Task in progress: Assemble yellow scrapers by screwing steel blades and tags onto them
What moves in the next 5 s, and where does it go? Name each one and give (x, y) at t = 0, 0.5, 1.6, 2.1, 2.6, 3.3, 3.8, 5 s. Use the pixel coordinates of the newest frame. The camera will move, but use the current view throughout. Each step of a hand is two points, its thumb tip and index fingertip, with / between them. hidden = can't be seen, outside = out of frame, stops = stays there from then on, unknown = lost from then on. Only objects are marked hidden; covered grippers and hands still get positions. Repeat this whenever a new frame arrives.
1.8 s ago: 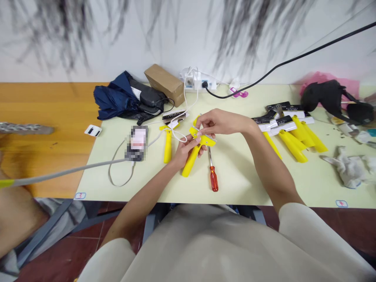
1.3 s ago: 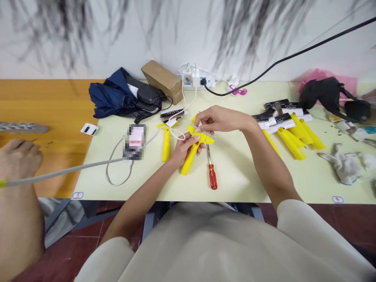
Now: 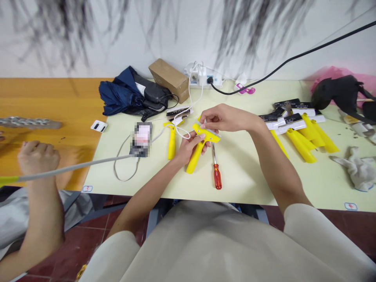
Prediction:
bare yellow scraper: (198, 151) (198, 151) (190, 142) (192, 140) (195, 137) (192, 136) (193, 141) (197, 150)
steel scraper blade: (209, 130) (208, 131) hidden hidden (198, 124) (196, 121) (196, 121) (201, 129)
left hand: (205, 135)/(204, 138) (205, 134)/(205, 136) (191, 122)/(189, 127) (192, 124)/(190, 127) (197, 126)/(196, 130) (196, 125)/(194, 129) (198, 126)/(197, 129) (201, 139)/(206, 135)
right hand: (203, 128)/(203, 128) (202, 130)/(205, 131) (220, 126)/(220, 124) (216, 130)/(215, 129) (215, 130)/(213, 132) (217, 127)/(214, 129) (211, 128)/(209, 130) (211, 131)/(211, 132)

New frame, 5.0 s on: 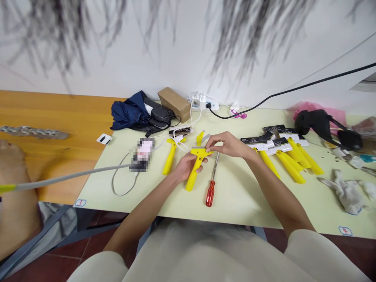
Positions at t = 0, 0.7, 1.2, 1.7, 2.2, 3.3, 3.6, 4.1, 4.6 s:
bare yellow scraper: (196, 167) (195, 154) (195, 156) (196, 161) (199, 160) (203, 161) stops
yellow scraper with black-and-white tag: (264, 157) (264, 157) (264, 157) (264, 157) (274, 162) (233, 165) (230, 172) (236, 174) (231, 179)
steel scraper blade: (200, 147) (198, 139) (200, 141) (203, 147) (206, 152) hidden hidden hidden (216, 155)
left hand: (199, 157)/(204, 153) (197, 145)/(196, 146) (198, 146)/(196, 148) (201, 151)/(196, 152) (204, 156)/(197, 159) (216, 159)/(216, 150) (219, 164)/(224, 148) (211, 168)/(204, 149) (221, 172)/(214, 166)
right hand: (208, 150)/(208, 151) (224, 139)/(223, 141) (222, 143)/(221, 145) (256, 152)/(259, 152) (257, 162)/(261, 160) (229, 173)/(231, 167) (223, 180)/(227, 175) (225, 181)/(231, 170) (217, 185)/(229, 174)

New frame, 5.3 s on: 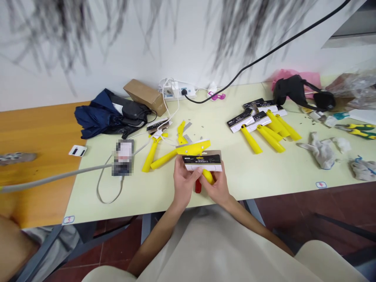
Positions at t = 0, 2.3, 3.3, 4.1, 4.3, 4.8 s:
red-handled screwdriver: (198, 186) (209, 147) (207, 73) (199, 86) (197, 87) (197, 96)
yellow scraper with black-and-white tag: (205, 170) (178, 148) (195, 149) (195, 152) stops
left hand: (200, 167)/(188, 153) (166, 144)/(193, 136) (196, 148)/(193, 143) stops
right hand: (199, 174)/(208, 160) (224, 150)/(213, 136) (231, 27)/(218, 74) (210, 44)/(216, 85) (200, 56)/(210, 89) (192, 102)/(202, 89)

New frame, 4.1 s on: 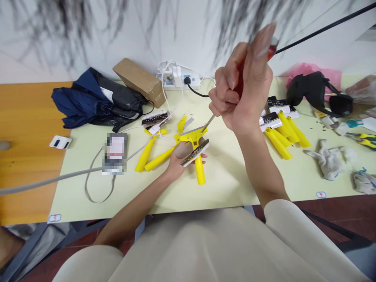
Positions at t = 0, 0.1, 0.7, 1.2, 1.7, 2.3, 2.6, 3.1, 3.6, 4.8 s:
red-handled screwdriver: (230, 92) (229, 96) (217, 102) (228, 116) (228, 113) (228, 110) (226, 110) (222, 109) (220, 109) (223, 106)
left hand: (199, 152)/(196, 144) (198, 152)/(197, 144) (197, 150)/(195, 143) (198, 151)/(194, 143) (198, 152)/(194, 142) (199, 152)/(194, 142) (197, 150)/(191, 142) (195, 149)/(190, 141) stops
right hand: (266, 7)/(238, 81) (238, 33)/(229, 88) (202, 103)/(216, 84) (225, 126)/(220, 106) (228, 113)/(231, 98) (228, 99)/(229, 87) (226, 98)/(227, 85) (224, 97)/(225, 87) (219, 105)/(229, 87) (227, 95)/(229, 84)

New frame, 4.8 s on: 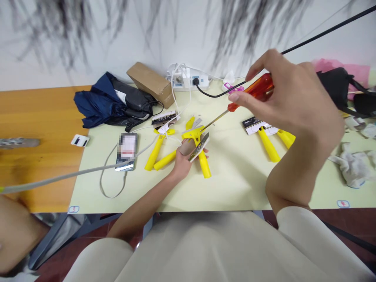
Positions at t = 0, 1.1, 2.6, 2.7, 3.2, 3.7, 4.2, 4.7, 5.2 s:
red-handled screwdriver: (233, 107) (236, 108) (248, 146) (245, 149) (241, 145) (243, 145) (241, 145) (225, 129) (221, 126)
yellow scraper with black-and-white tag: (201, 152) (201, 152) (189, 151) (189, 152) (188, 152) (192, 150) (192, 142) (201, 142) (194, 144)
left hand: (203, 148)/(196, 140) (203, 148)/(198, 142) (195, 153)/(188, 141) (196, 155)/(190, 144) (195, 153)/(192, 140) (199, 151)/(195, 136) (196, 146)/(198, 127) (206, 149)/(206, 131) (198, 141)/(191, 129)
right hand: (239, 95)/(241, 84) (238, 106)/(238, 91) (253, 149)/(249, 149) (246, 156)/(247, 151) (242, 149)/(242, 146) (239, 146)/(243, 141) (233, 145)/(236, 145) (210, 135)/(211, 135) (208, 128)/(210, 132)

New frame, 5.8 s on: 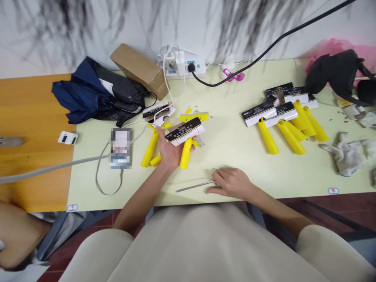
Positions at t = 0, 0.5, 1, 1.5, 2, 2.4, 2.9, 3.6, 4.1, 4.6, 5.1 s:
bare yellow scraper: (157, 160) (157, 160) (157, 160) (157, 160) (157, 160) (176, 148) (182, 152) (179, 163) (190, 151) (186, 149) (186, 150)
red-handled screwdriver: (213, 183) (199, 161) (246, 141) (241, 155) (239, 163) stops
yellow scraper with black-and-white tag: (188, 139) (173, 134) (172, 149) (198, 185) (248, 181) (268, 142) (264, 142) stops
steel scraper blade: (200, 141) (200, 141) (200, 141) (200, 141) (200, 141) (200, 141) (200, 141) hidden hidden (199, 131) (185, 114)
left hand: (156, 126)/(191, 129) (175, 124)/(180, 122) (179, 125)/(178, 124) (196, 138)/(196, 138) (237, 133)/(238, 133) (196, 146)/(192, 133) (183, 157)/(180, 140) (184, 152)/(187, 148) (197, 136)/(198, 132) (187, 135)/(192, 131) (189, 138)/(191, 132)
right hand: (208, 191)/(218, 181) (197, 157)/(206, 159) (242, 147)/(243, 140) (239, 157)/(240, 150) (240, 148)/(236, 139) (256, 122)/(255, 125) (240, 127)/(243, 121) (193, 132)/(198, 133) (194, 125)/(190, 113) (190, 123)/(190, 128) (189, 122)/(201, 125)

